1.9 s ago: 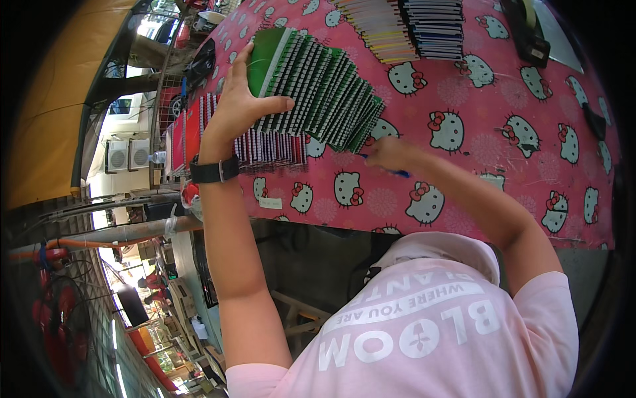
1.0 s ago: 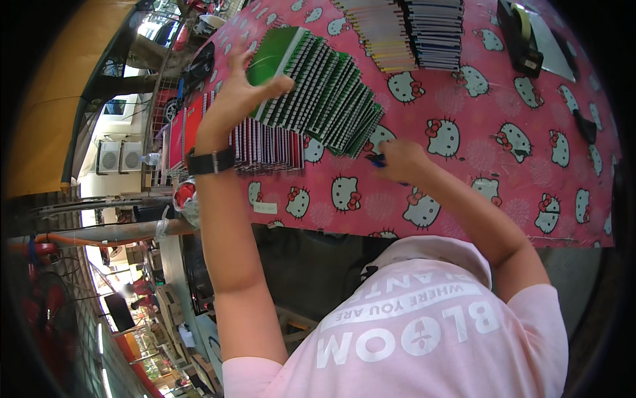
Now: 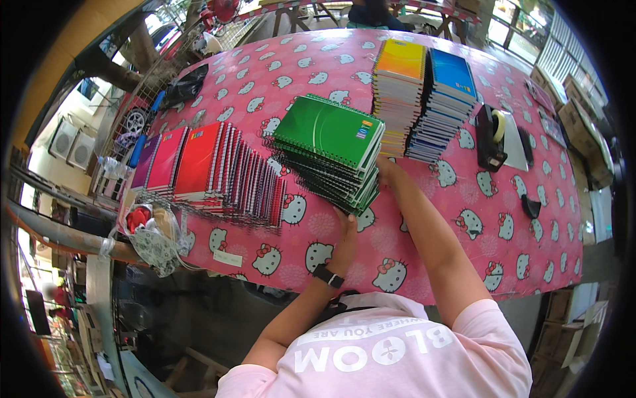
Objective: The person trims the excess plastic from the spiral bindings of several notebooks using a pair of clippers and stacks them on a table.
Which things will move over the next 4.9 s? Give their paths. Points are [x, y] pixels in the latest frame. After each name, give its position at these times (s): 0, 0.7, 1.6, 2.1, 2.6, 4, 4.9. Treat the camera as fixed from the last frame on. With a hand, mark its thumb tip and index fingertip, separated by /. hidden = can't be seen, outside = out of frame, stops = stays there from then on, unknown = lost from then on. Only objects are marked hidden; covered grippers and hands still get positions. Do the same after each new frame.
stack of green spiral notebooks: [329, 149] [334, 148] [311, 150] [320, 147] [327, 145] [370, 149] [370, 149]
blue-handled clippers: [430, 226] [430, 226] [430, 226] [430, 226] [430, 226] [437, 211] [368, 192]
left hand: [338, 229]/[332, 208] [324, 226]/[324, 211] [316, 194]/[309, 182] [298, 180]/[287, 167] [265, 179]/[274, 168] [281, 212]/[263, 187] [303, 180]/[284, 188]
right hand: [357, 154]/[346, 163] [377, 168]/[365, 171] [359, 158]/[354, 155] [366, 135]/[352, 141] [369, 150]/[371, 145] [415, 226]/[414, 208] [343, 203]/[350, 173]

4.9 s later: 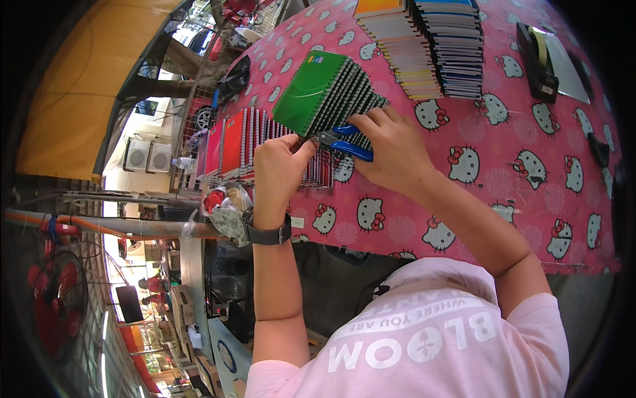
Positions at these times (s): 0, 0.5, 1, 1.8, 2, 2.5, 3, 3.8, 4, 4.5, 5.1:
blue-handled clippers: [344, 140] [351, 140] [352, 141] [354, 143] [360, 144] [364, 147] [365, 150] [363, 155] [366, 156] [367, 156] [365, 162]
bunch of black spiral offcuts: hidden hidden hidden [300, 153] [304, 155] [310, 156] [305, 160] [313, 162] [312, 164] [320, 164] [320, 169]
left hand: [315, 141]/[303, 151] [314, 147]/[307, 154] [314, 150]/[311, 150] [321, 151]/[314, 148] [321, 151]/[314, 147] [326, 155]/[318, 151] [321, 154]/[315, 150] [330, 156]/[326, 154] [331, 159]/[326, 156] [340, 162]/[331, 161] [336, 161]/[334, 163]
right hand: [362, 156]/[358, 125] [365, 150]/[362, 124] [366, 152]/[364, 128] [370, 162]/[368, 138] [374, 157]/[374, 133] [376, 155]/[378, 137] [378, 162]/[378, 138] [374, 166]/[374, 146] [377, 171]/[378, 151] [378, 171]/[378, 151] [376, 178]/[377, 156]

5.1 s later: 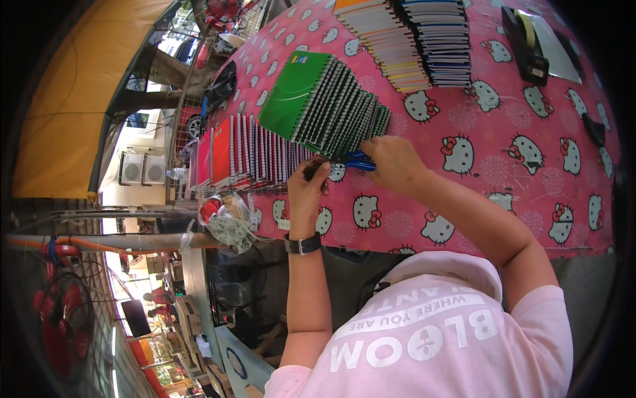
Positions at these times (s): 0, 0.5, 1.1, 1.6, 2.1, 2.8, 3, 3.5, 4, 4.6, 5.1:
blue-handled clippers: [356, 160] [360, 159] [359, 161] [367, 158] [368, 159] [373, 159] [377, 159] [381, 158] [379, 156] [381, 157] [383, 160]
bunch of black spiral offcuts: [311, 171] [317, 169] [319, 170] [329, 170] [327, 171] [332, 169] [334, 171] [336, 172] [345, 172] stops
left hand: [326, 162]/[325, 163] [336, 166]/[329, 167] [333, 168]/[325, 162] [345, 167]/[338, 166] [343, 165]/[339, 166] [347, 165]/[340, 165] [347, 167]/[339, 165] [351, 169]/[343, 168] [359, 166]/[352, 165] [356, 166]/[348, 164] [360, 169]/[354, 168]
right hand: [369, 175]/[368, 153] [376, 172]/[372, 151] [372, 173]/[372, 154] [379, 170]/[375, 146] [379, 169]/[378, 148] [385, 170]/[383, 150] [388, 170]/[388, 149] [391, 172]/[391, 153] [392, 166]/[390, 147] [392, 169]/[392, 150] [394, 171]/[391, 150]

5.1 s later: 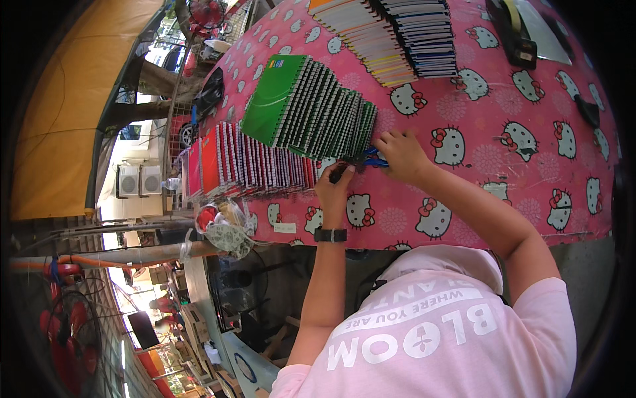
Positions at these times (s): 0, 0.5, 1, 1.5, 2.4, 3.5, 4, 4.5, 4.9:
bunch of black spiral offcuts: [338, 173] [334, 174] [338, 172] [340, 175] [344, 173] [348, 173] stops
left hand: [349, 168]/[344, 167] [347, 167]/[342, 167] [349, 167]/[342, 165] [351, 169]/[348, 168] [356, 168]/[355, 171] [361, 170]/[357, 173] stops

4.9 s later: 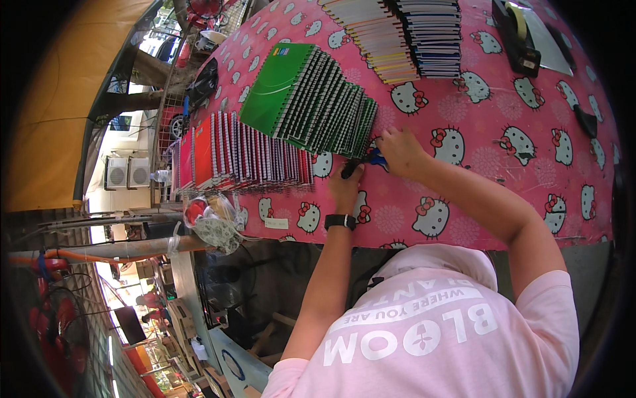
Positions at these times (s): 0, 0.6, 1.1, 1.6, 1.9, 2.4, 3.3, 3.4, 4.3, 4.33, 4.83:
blue-handled clippers: [375, 157] [379, 154] [377, 156] [411, 154] [416, 150] [440, 152] [322, 145] [322, 146] [335, 159] [335, 159] [328, 147]
bunch of black spiral offcuts: [350, 169] [350, 169] [353, 166] [257, 268] hidden hidden hidden hidden hidden hidden hidden
left hand: [361, 165]/[357, 166] [361, 165]/[357, 165] [364, 167]/[358, 164] [258, 254]/[257, 254] [297, 258]/[293, 274] [180, 209]/[164, 192] [314, 93]/[262, 57] [315, 93]/[262, 57] [312, 82]/[261, 58] stops
right hand: [390, 161]/[386, 149] [394, 157]/[392, 149] [393, 160]/[391, 153] [411, 162]/[412, 137] [412, 158]/[414, 134] [435, 144]/[428, 143] [335, 165]/[318, 132] [335, 165]/[318, 133] [336, 172]/[317, 147] [337, 173]/[318, 151] [340, 165]/[323, 136]

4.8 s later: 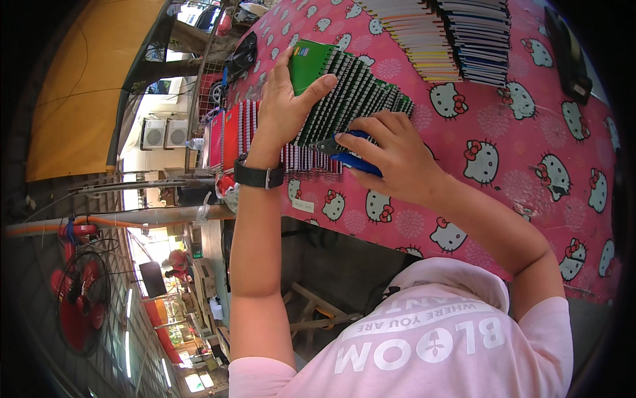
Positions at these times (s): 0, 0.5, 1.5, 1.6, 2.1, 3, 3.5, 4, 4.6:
blue-handled clippers: [350, 152] [353, 155] [351, 150] [361, 156] [361, 151] [372, 154] [372, 152] [370, 157] [373, 163]
right hand: [362, 170]/[344, 142] [357, 165]/[353, 146] [362, 166]/[348, 143] [362, 169]/[351, 146] [366, 164]/[358, 141] [378, 171]/[370, 142] [378, 163]/[367, 143] [377, 169]/[367, 145] [378, 176]/[371, 148]

